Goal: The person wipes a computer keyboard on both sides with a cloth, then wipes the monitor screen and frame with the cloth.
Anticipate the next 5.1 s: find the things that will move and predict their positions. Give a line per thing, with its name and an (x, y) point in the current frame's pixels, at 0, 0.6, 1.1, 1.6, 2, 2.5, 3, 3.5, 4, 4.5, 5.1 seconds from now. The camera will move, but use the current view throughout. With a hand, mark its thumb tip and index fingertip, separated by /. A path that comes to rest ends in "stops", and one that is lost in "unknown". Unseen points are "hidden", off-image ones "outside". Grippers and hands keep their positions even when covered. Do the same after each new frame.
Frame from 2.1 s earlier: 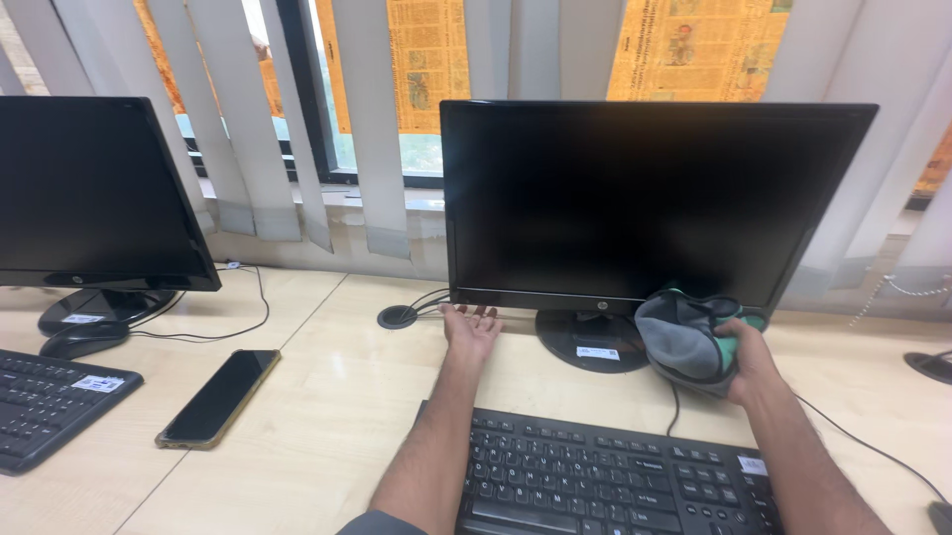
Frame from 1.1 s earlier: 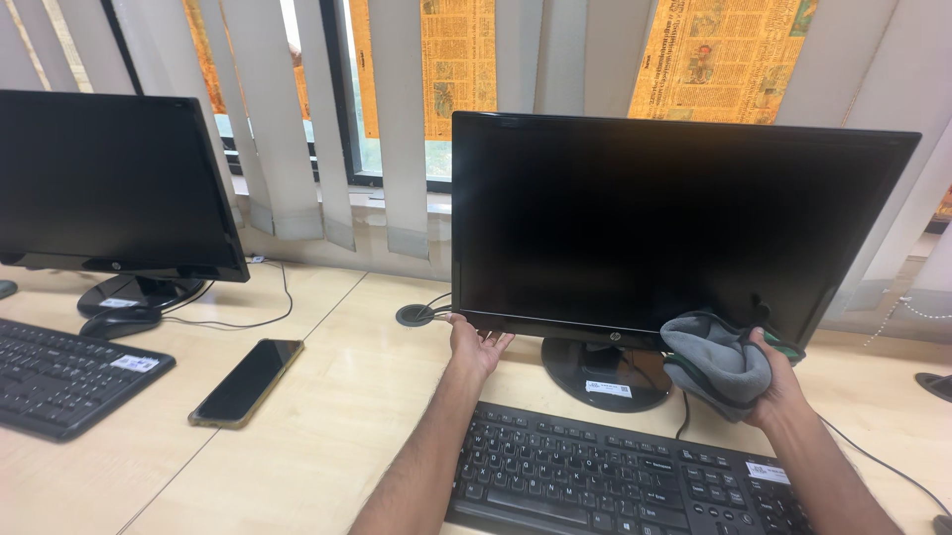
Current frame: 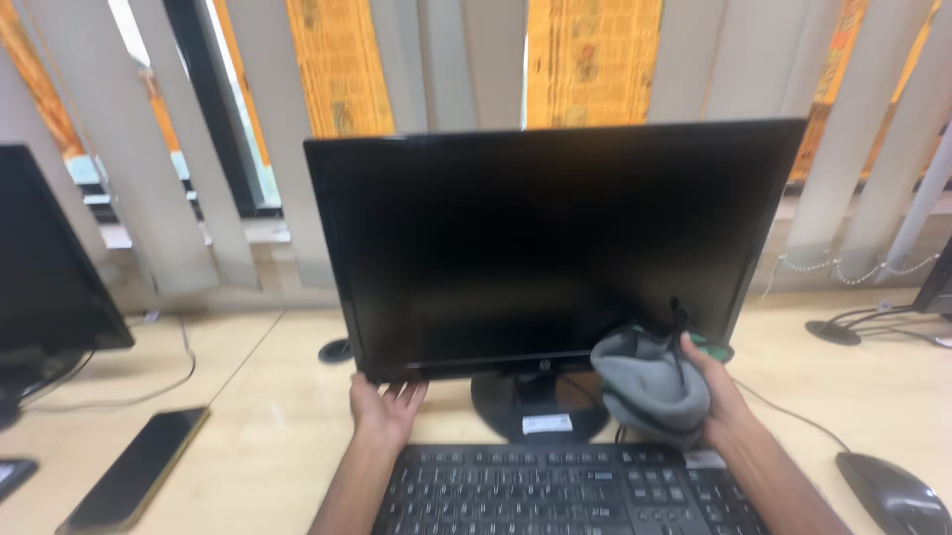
green and gray cloth: (653, 386) (672, 438) (655, 439) (580, 314) (529, 210) (397, 221) (518, 215) (422, 221) (575, 213) (586, 207) (689, 205)
black HP monitor: (547, 256) (565, 310) (557, 321) (556, 323) (562, 317) (566, 317) (569, 319) (578, 318) (572, 314) (567, 312) (577, 310)
left hand: (355, 367)/(388, 356) (351, 357)/(374, 366) (352, 323)/(359, 341) (384, 239)/(333, 243) (363, 202)/(343, 219) (337, 206)/(367, 233) (345, 207)/(374, 236) (344, 209)/(372, 237) (350, 207)/(376, 241) (344, 208)/(370, 236) (351, 207)/(379, 239)
right hand: (683, 328)/(642, 345) (716, 398)/(693, 410) (693, 402)/(684, 402) (602, 293)/(613, 275) (558, 190)/(593, 175) (373, 221)/(405, 180) (488, 220)/(514, 188) (386, 223)/(431, 188) (546, 217)/(586, 187) (548, 214)/(590, 187) (651, 200)/(691, 182)

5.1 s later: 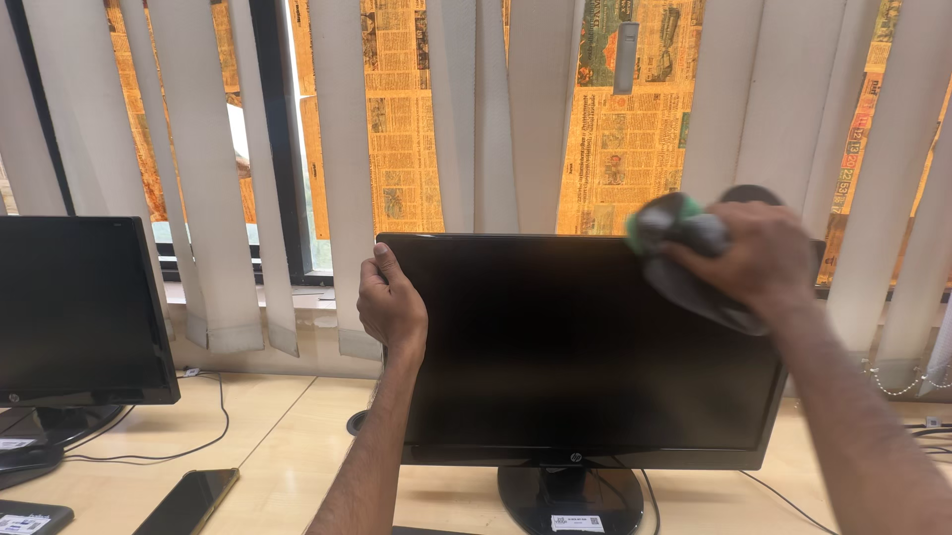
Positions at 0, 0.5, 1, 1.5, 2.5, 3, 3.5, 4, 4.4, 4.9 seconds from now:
green and gray cloth: (699, 256) (592, 249) (757, 252) (772, 347) (769, 394) (770, 364) (757, 407) (754, 442) (657, 441) (724, 444)
black HP monitor: (591, 352) (587, 354) (585, 355) (578, 354) (582, 346) (578, 352) (574, 351) (575, 346) (574, 340) (579, 339)
left hand: (378, 246)/(400, 276) (373, 247)/(396, 276) (373, 247)/(396, 276) (372, 246)/(394, 274) (385, 287)/(399, 329) (377, 290)/(393, 334) (371, 285)/(392, 327) (379, 284)/(401, 317) (378, 283)/(399, 318) (381, 282)/(403, 301)
right hand: (664, 250)/(701, 234) (557, 253)/(604, 239) (732, 245)/(779, 239) (769, 329)/(779, 327) (773, 369)/(789, 366) (779, 335)/(786, 343) (766, 380)/(768, 393) (791, 430)/(755, 438) (681, 438)/(652, 429) (758, 455)/(706, 424)

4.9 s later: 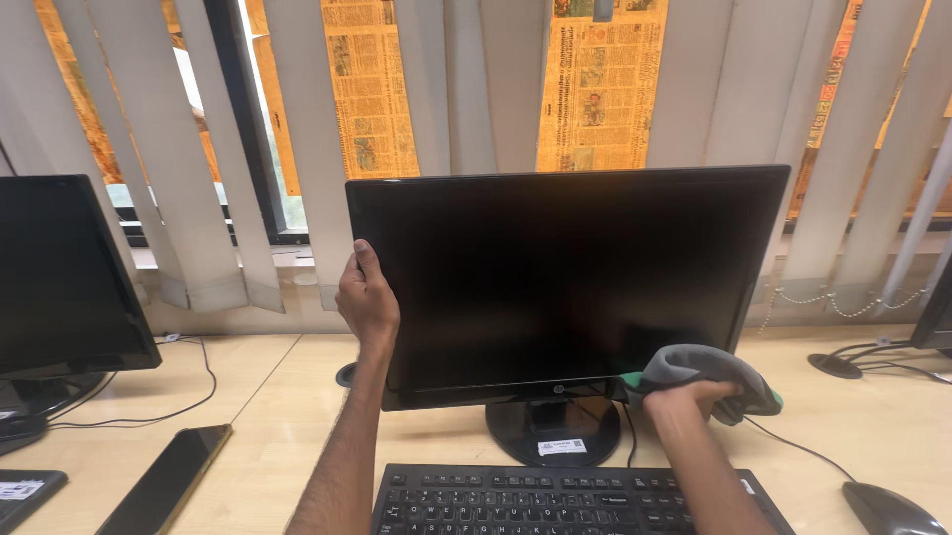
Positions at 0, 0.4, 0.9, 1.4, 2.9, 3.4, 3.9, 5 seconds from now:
green and gray cloth: (704, 377) (595, 379) (583, 373) (495, 384) (476, 389) (448, 393) (424, 422) (361, 345)
black HP monitor: (564, 287) (563, 287) (566, 285) (577, 279) (590, 271) (596, 274) stops
left hand: (358, 240)/(383, 260) (361, 240)/(387, 271) (360, 239)/(385, 271) (374, 245)/(396, 277) (390, 298)/(410, 336) (394, 305)/(405, 325) (414, 418)/(390, 408) (367, 361)/(359, 361)
right hand: (736, 385)/(687, 361) (617, 381)/(611, 408) (595, 371)/(568, 372) (524, 380)/(501, 387) (519, 382)/(482, 369) (463, 377)/(423, 371) (446, 385)/(399, 395) (471, 402)/(471, 395)

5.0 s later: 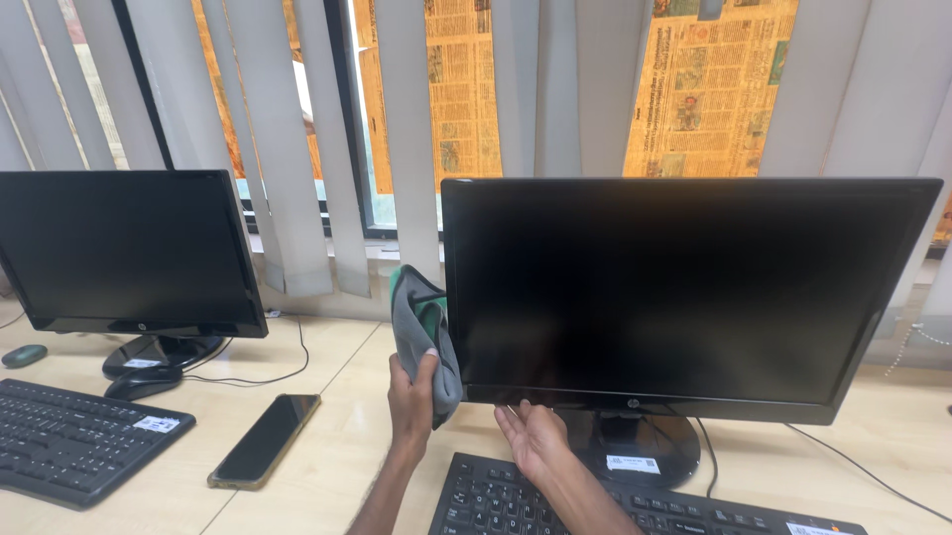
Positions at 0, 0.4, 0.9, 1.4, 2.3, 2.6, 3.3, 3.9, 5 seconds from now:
green and gray cloth: (424, 339) (420, 341) (420, 301) (430, 243) (431, 266) (428, 200) (438, 316) (446, 142) (426, 151)
black HP monitor: (665, 300) (646, 316) (649, 313) (655, 311) (654, 304) (650, 305) (654, 304) (655, 302) (644, 298)
left hand: (429, 354)/(421, 354) (430, 347)/(427, 357) (427, 308)/(423, 307) (441, 257)/(442, 264) (442, 274)/(441, 287) (438, 214)/(431, 226) (452, 334)/(436, 327) (455, 157)/(441, 179) (434, 163)/(428, 178)
right hand: (522, 408)/(523, 403) (526, 411)/(521, 403) (530, 417)/(523, 409) (532, 419)/(525, 414) (614, 188)/(641, 186) (619, 227)/(646, 176) (621, 227)/(648, 181) (620, 225)/(646, 179) (613, 220)/(642, 173)

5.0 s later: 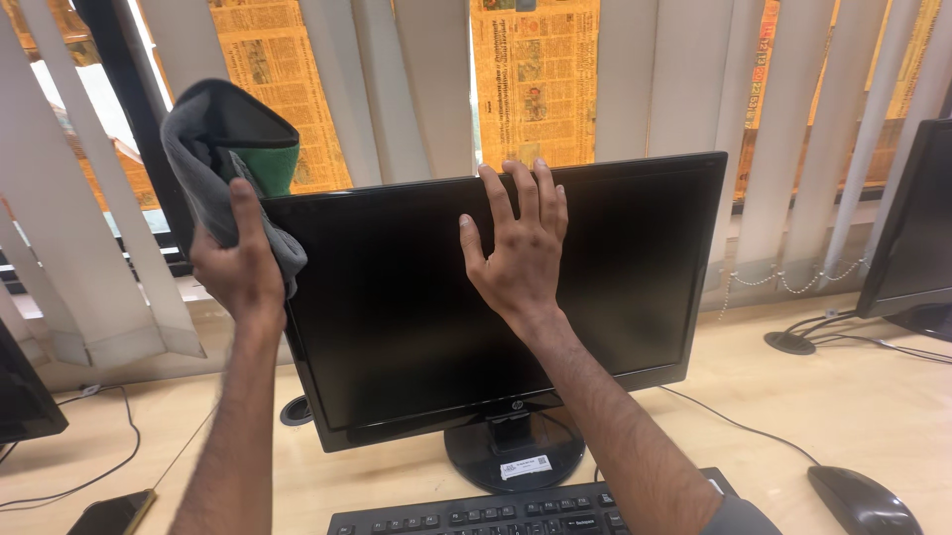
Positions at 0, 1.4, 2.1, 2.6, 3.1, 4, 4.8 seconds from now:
green and gray cloth: (231, 166) (421, 168) (422, 181) (404, 185) (562, 166) (710, 240) (709, 279)
left hand: (240, 182)/(246, 198) (454, 181)/(404, 169) (428, 143)/(400, 111) (356, 165)/(343, 189) (381, 178)/(354, 208) (394, 186)/(356, 207) (274, 193)/(266, 207)
right hand: (467, 221)/(486, 168) (479, 225)/(493, 169) (406, 217)/(439, 111) (426, 224)/(427, 154) (566, 199)/(578, 139) (701, 256)/(717, 236) (686, 299)/(724, 294)

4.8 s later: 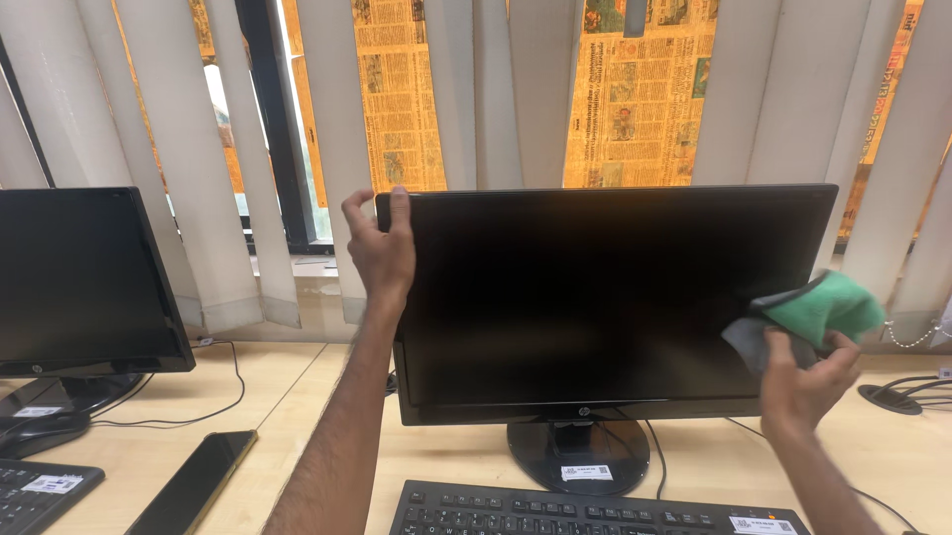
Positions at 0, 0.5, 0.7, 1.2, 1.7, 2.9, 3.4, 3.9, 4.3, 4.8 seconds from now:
green and gray cloth: (803, 320) (645, 318) (671, 295) (692, 288) (747, 271) (518, 243) (649, 237) (642, 239) (619, 241) (569, 235)
black HP monitor: (597, 306) (600, 318) (601, 301) (603, 309) (608, 312) (612, 318) (608, 316) (609, 320) (604, 307) (605, 308)
left hand: (398, 192)/(388, 204) (387, 220)/(403, 260) (390, 233)/(408, 270) (394, 253)/(413, 286) (399, 271)/(418, 308) (441, 294)/(386, 265) (444, 287)/(392, 273) (443, 288)/(387, 269) (440, 281)/(387, 263) (431, 281)/(392, 265)
right hand: (774, 337)/(819, 337) (592, 368)/(621, 337) (614, 336)/(650, 311) (637, 335)/(671, 306) (686, 297)/(739, 267) (472, 301)/(487, 250) (588, 275)/(627, 232) (579, 283)/(615, 236) (563, 287)/(595, 239) (514, 291)/(540, 236)

